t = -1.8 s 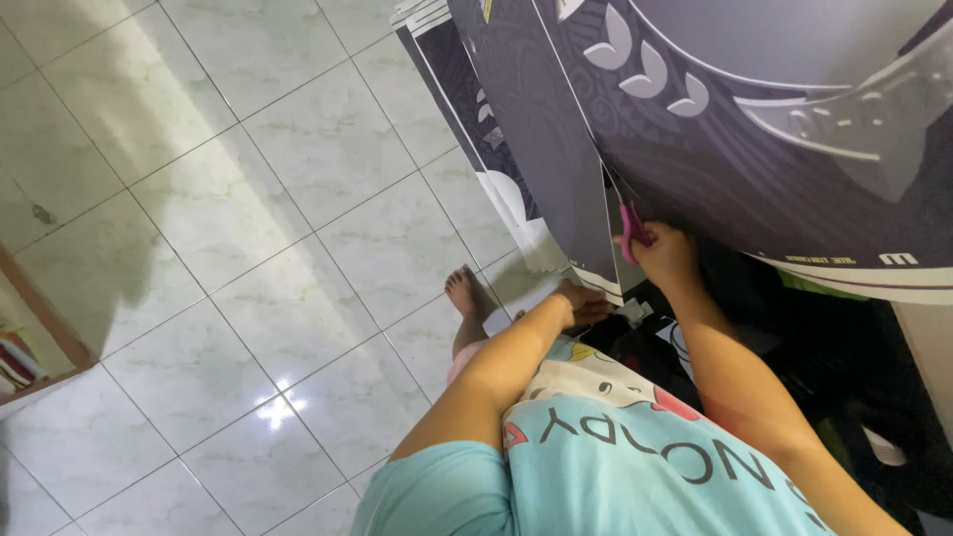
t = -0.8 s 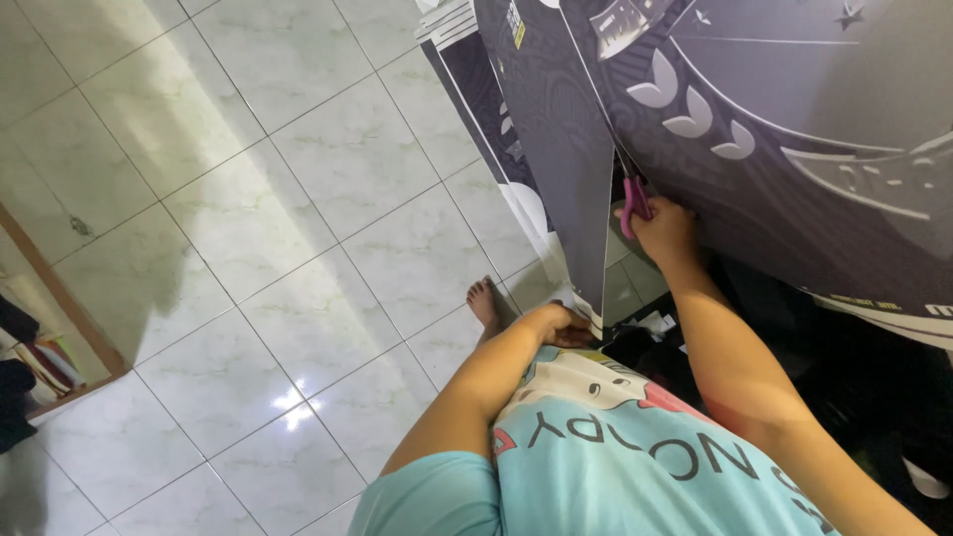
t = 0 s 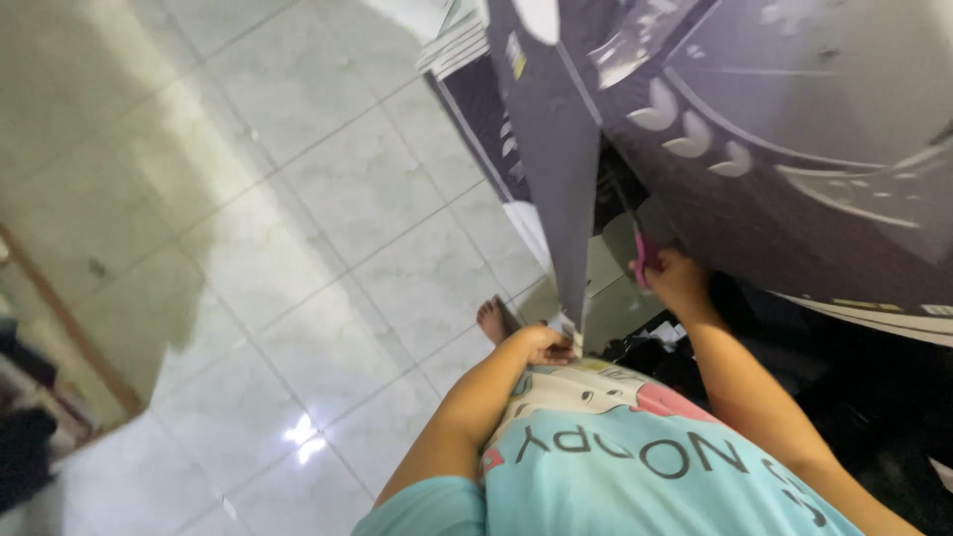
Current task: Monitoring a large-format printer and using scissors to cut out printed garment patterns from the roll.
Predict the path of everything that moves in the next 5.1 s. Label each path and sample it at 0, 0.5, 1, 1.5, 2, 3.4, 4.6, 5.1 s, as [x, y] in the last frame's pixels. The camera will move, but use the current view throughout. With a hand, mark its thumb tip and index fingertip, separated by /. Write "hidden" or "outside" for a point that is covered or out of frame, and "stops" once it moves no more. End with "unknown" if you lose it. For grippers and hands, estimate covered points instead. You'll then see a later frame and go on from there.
pink-handled scissors: [639, 238] [735, 362] [827, 334] [827, 322] [830, 322] [828, 321] [820, 318] [671, 307]
purple printed shirt panel with small logo: [551, 149] [557, 141] [566, 163] [568, 161] [561, 166] [559, 165] [557, 162] [541, 143]
left hand: [575, 346]/[566, 341] [547, 326]/[546, 325] [529, 327]/[500, 305] [529, 330]/[499, 310] [526, 332]/[498, 313] [518, 340]/[526, 335] [516, 337]/[524, 333] [530, 339]/[501, 324]
right hand: [640, 266]/[648, 262] [722, 363]/[743, 348] [816, 314]/[854, 319] [820, 295]/[851, 309] [823, 298]/[851, 310] [825, 303]/[850, 312] [816, 300]/[840, 307] [662, 347]/[676, 328]

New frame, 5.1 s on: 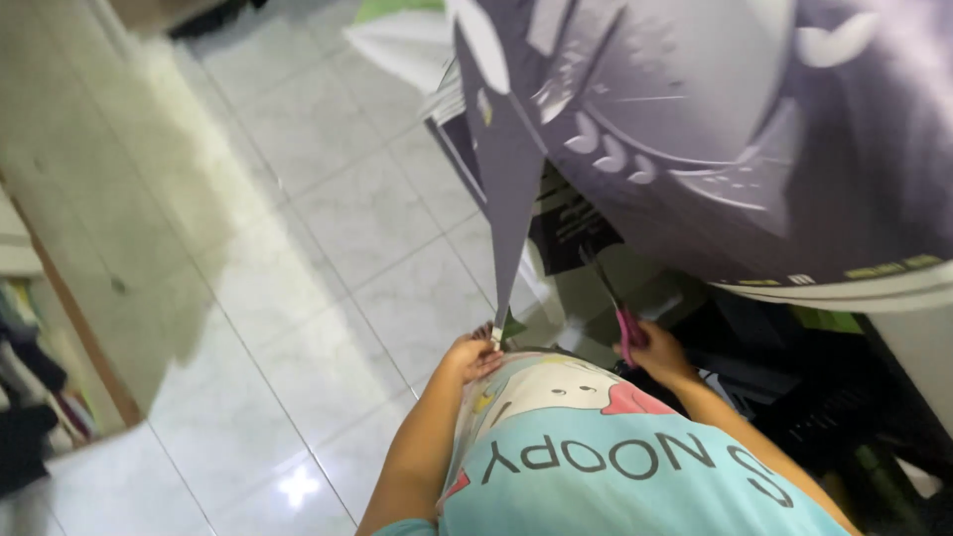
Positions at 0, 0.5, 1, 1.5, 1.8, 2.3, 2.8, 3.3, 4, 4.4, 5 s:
pink-handled scissors: [619, 313] [563, 212] [555, 186] [556, 190] [547, 180] [541, 167] [525, 144] [520, 131] [479, 88] [479, 88] [438, 49]
purple printed shirt panel with small logo: [506, 171] [498, 183] [503, 187] [502, 187] [496, 191] [492, 187] [486, 185] [477, 180] [453, 192] [434, 191] [432, 198]
left hand: [496, 345]/[472, 334] [512, 346]/[485, 338] [516, 355]/[490, 346] [513, 358]/[488, 348] [510, 360]/[486, 349] [498, 360]/[475, 350] [494, 360]/[473, 350] [472, 357]/[453, 353] [437, 375]/[420, 376] [426, 373]/[411, 380] [427, 386]/[409, 401]
right hand: [612, 349]/[626, 333] [556, 235]/[572, 245] [552, 209]/[563, 209] [558, 207]/[570, 206] [544, 198]/[558, 202] [538, 183]/[551, 186] [526, 165]/[532, 174] [512, 149]/[525, 160] [469, 100]/[481, 112] [468, 102]/[478, 107] [427, 55]/[442, 77]

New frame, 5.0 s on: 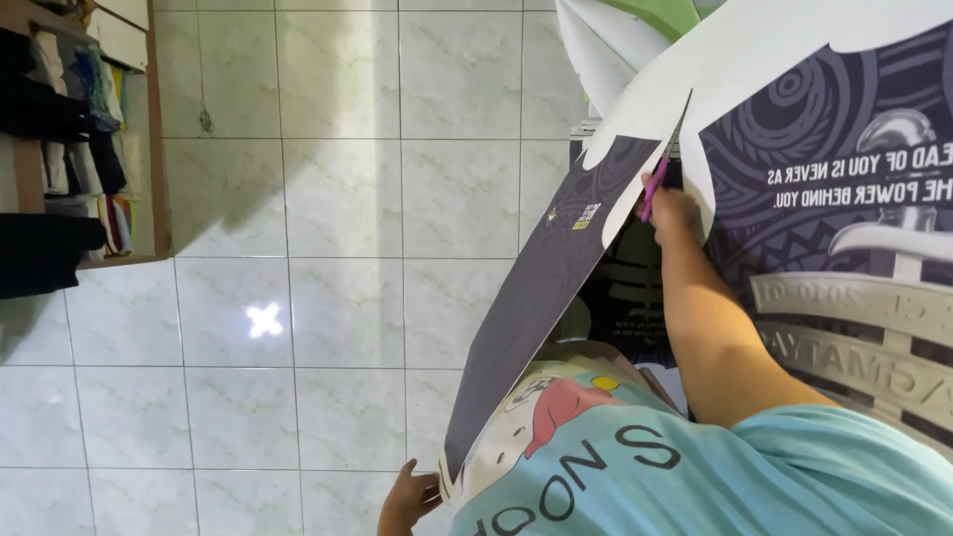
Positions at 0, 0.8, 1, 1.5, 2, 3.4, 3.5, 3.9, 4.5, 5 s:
pink-handled scissors: [658, 174] [665, 101] [660, 101] [677, 89] [618, 291] hidden hidden [547, 425] [548, 421] [570, 410]
purple printed shirt panel with small logo: [543, 283] [524, 287] [527, 282] [532, 269] [527, 241] [660, 265] [649, 280] [684, 279] [677, 289] [665, 286]
left hand: [437, 477]/[412, 463] [437, 489]/[400, 489] unknown
right hand: [644, 172]/[641, 201] [642, 102]/[658, 134] [640, 107]/[653, 130] [655, 101]/[676, 121] [606, 289]/[628, 291] unknown

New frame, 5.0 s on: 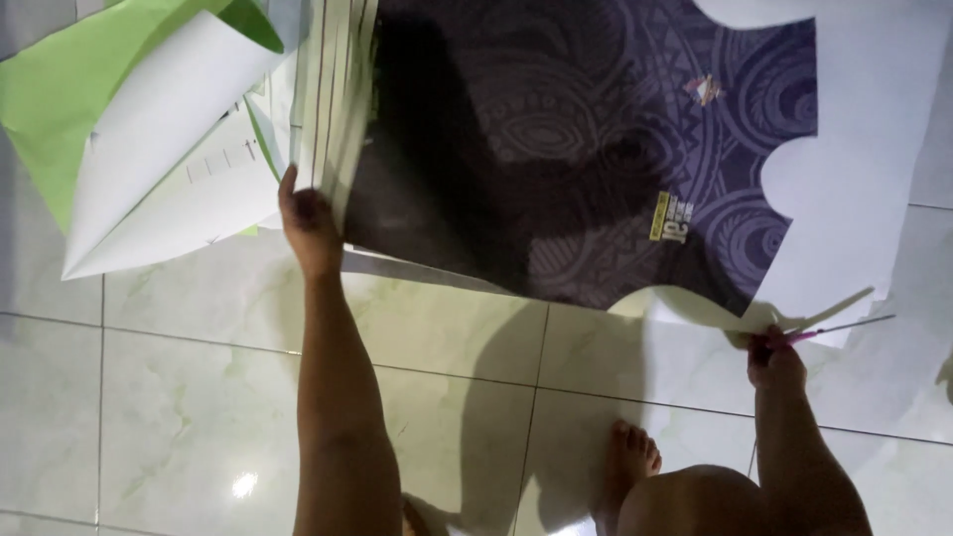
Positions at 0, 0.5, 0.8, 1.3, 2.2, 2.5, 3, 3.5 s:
pink-handled scissors: [807, 335] [801, 340] [702, 359] outside outside [376, 426] [525, 423] outside
purple printed shirt panel with small logo: [596, 149] [606, 171] [665, 207] stops
left hand: [315, 207]/[289, 169] [349, 255]/[314, 234] [464, 365]/[461, 337] outside outside outside/[378, 482] outside/[517, 460] outside
right hand: [770, 324]/[779, 327] [770, 328]/[767, 339] [691, 346]/[690, 359] outside unknown

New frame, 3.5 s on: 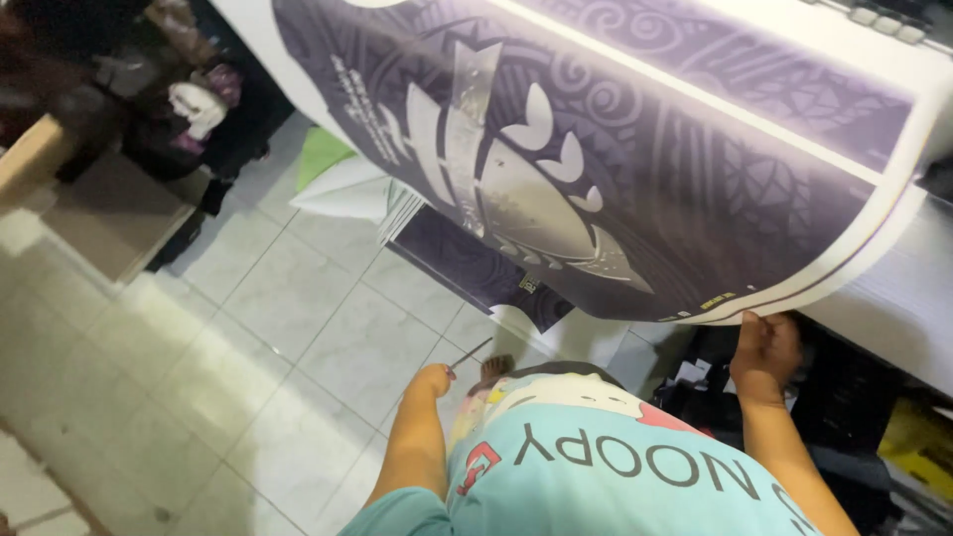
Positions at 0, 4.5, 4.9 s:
pink-handled scissors: [465, 357] hidden [495, 434]
printed roll paper with crest design: [551, 164] [502, 132] [513, 149]
left hand: [448, 380]/[457, 377] [521, 485]/[508, 483] [471, 463]/[477, 452]
right hand: [751, 314]/[760, 312] [705, 318]/[705, 315] [705, 318]/[709, 313]

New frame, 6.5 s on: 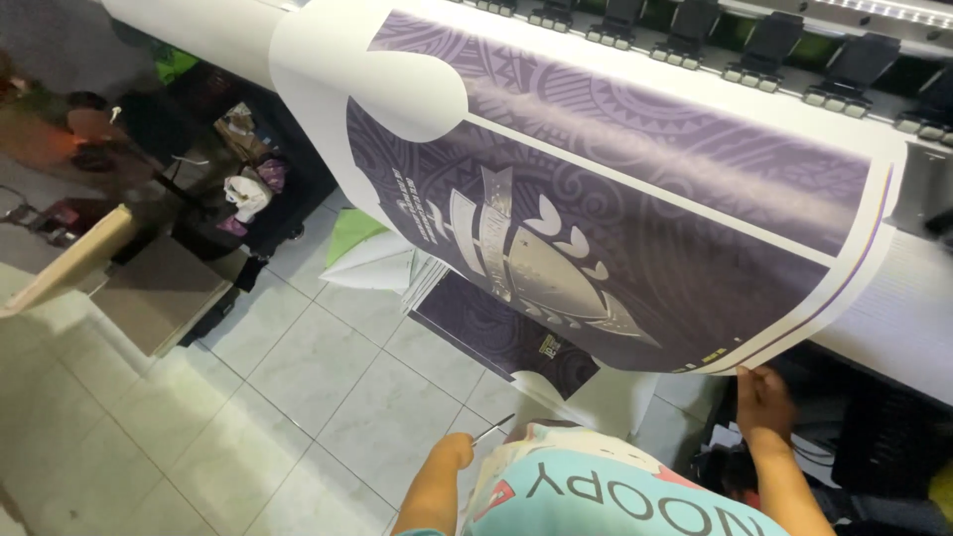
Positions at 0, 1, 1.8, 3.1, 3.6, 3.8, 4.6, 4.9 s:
pink-handled scissors: [488, 432] [492, 401] [488, 420] [509, 463] [509, 471] [504, 470] [492, 447] [501, 418]
printed roll paper with crest design: [581, 216] [581, 218] [588, 216] [564, 209] [569, 218] [555, 227] [563, 222] [571, 211]
left hand: [467, 452]/[474, 447] [470, 420]/[479, 419] [473, 439]/[475, 438] [494, 488]/[498, 491] [494, 497]/[497, 489] [488, 502]/[493, 491] [479, 473]/[482, 464] [474, 442]/[489, 435]
right hand: [741, 367]/[748, 372] [738, 366]/[745, 369] [760, 373]/[769, 375] [712, 355]/[716, 354] [713, 352]/[720, 336] [731, 333]/[732, 341] [744, 343]/[736, 336] [753, 343]/[747, 341]

